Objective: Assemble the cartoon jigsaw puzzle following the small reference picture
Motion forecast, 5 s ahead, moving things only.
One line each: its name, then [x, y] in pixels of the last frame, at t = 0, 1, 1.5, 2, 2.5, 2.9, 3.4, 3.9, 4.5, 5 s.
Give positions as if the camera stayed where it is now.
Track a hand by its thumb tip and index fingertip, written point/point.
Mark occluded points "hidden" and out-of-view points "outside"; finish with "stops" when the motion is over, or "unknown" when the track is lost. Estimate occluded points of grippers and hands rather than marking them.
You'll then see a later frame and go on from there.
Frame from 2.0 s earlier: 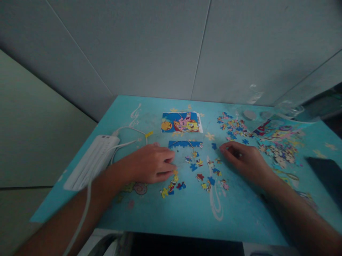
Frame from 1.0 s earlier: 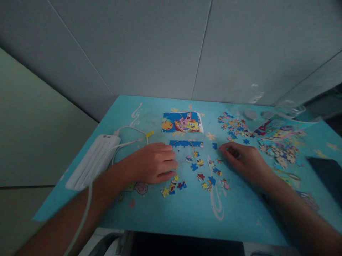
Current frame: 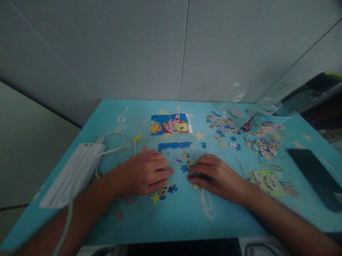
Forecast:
mostly red puzzle piece: [191, 176] [202, 148] [195, 144] stops
left hand: [167, 180]/[172, 175] [167, 179]/[171, 175] [167, 177]/[171, 173] [167, 177]/[170, 174] [167, 177]/[170, 175] [167, 177]/[168, 176] [167, 177]/[169, 176] [168, 178]/[170, 175] [178, 162]/[184, 153] [189, 163]/[195, 150]
right hand: [193, 182]/[189, 176] [205, 150]/[201, 151] [198, 143]/[195, 145] [196, 142]/[195, 140] [196, 142]/[194, 138] [196, 141]/[195, 139] [201, 142]/[198, 142] [203, 142]/[199, 141] [197, 147]/[194, 143] [197, 146]/[195, 144]

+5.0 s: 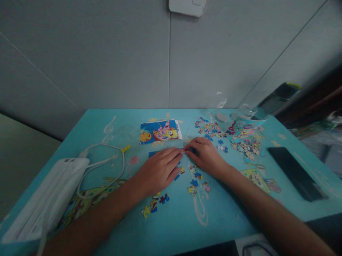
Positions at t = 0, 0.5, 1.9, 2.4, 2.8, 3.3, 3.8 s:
small cartoon reference picture: [160, 132] [160, 132] [160, 132] [160, 132] [160, 132] [160, 132] [152, 124]
mostly red puzzle piece: [184, 150] [196, 143] hidden [182, 173] [182, 179] stops
left hand: [180, 170]/[186, 156] [180, 171]/[186, 155] [176, 185]/[186, 175] [168, 176]/[180, 170] [150, 147]/[152, 137] [155, 146]/[153, 138] [141, 135]/[142, 135]
right hand: [187, 152]/[185, 150] [199, 145]/[197, 144] [187, 174]/[184, 170] [185, 180]/[182, 173] [184, 188]/[180, 179] [185, 183]/[181, 179] [187, 178]/[183, 176]

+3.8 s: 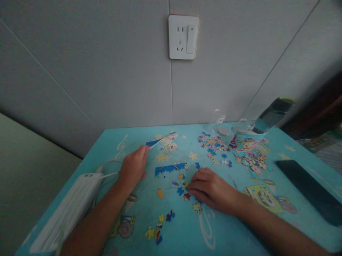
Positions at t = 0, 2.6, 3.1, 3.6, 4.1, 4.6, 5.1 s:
yellow multicolored puzzle piece: hidden hidden hidden hidden [197, 190] [197, 189] [201, 175]
right hand: [191, 193]/[187, 191] [198, 187]/[193, 185] [197, 186]/[192, 185] [199, 183]/[199, 183] [198, 197]/[201, 189] [199, 194]/[201, 189] [204, 174]/[201, 174]

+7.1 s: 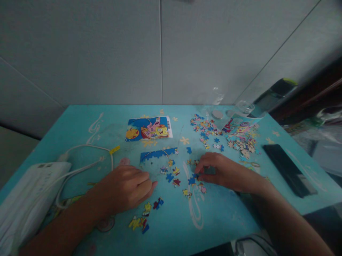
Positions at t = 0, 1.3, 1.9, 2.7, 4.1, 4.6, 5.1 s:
blue and yellow puzzle piece: [196, 176] [195, 162] [197, 157] [199, 158] [196, 161] stops
left hand: [153, 180]/[141, 192] [154, 182]/[142, 193] [155, 183]/[143, 193] [153, 182]/[141, 192] [143, 177]/[131, 178] [146, 180]/[133, 180] [148, 181]/[136, 182]
right hand: [200, 178]/[196, 177] [199, 163]/[195, 162] [199, 154]/[197, 155] [202, 153]/[198, 153] [201, 190]/[202, 190] [201, 187]/[204, 187] [202, 186]/[204, 186]

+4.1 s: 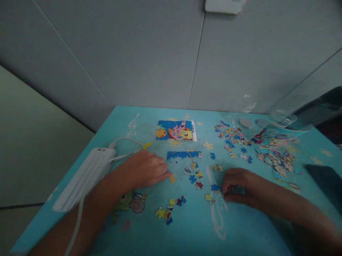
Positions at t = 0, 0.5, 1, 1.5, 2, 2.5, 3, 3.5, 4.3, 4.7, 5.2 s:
blue and red puzzle piece: [181, 201] [181, 201] [181, 201] [181, 201] [181, 201] [182, 201] [187, 202] [190, 203] [194, 199] stops
left hand: [168, 173]/[158, 172] [170, 177]/[159, 174] [172, 178]/[161, 176] [172, 177]/[162, 177] [173, 179]/[162, 177] [175, 179]/[162, 175] [174, 174]/[162, 174] [174, 174]/[162, 174] [174, 174]/[163, 175] [169, 182]/[160, 179] [170, 174]/[162, 174]
right hand: [225, 199]/[224, 199] [225, 196]/[227, 196] [225, 195]/[227, 195] [225, 190]/[222, 191] [218, 181]/[216, 181] [194, 212]/[183, 206] [193, 208]/[185, 202] [194, 208]/[190, 203] [199, 201]/[199, 199] [203, 191]/[202, 192] [216, 166]/[218, 172]

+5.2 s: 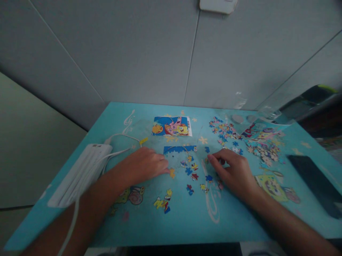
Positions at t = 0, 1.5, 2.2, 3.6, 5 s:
left hand: [168, 168]/[159, 168] [162, 150]/[152, 158] [165, 154]/[157, 162] [172, 168]/[167, 175] [172, 158]/[174, 161]
right hand: [211, 158]/[212, 163] [216, 149]/[219, 157] [222, 152]/[222, 157] [218, 157]/[213, 155] [181, 165]/[175, 160]

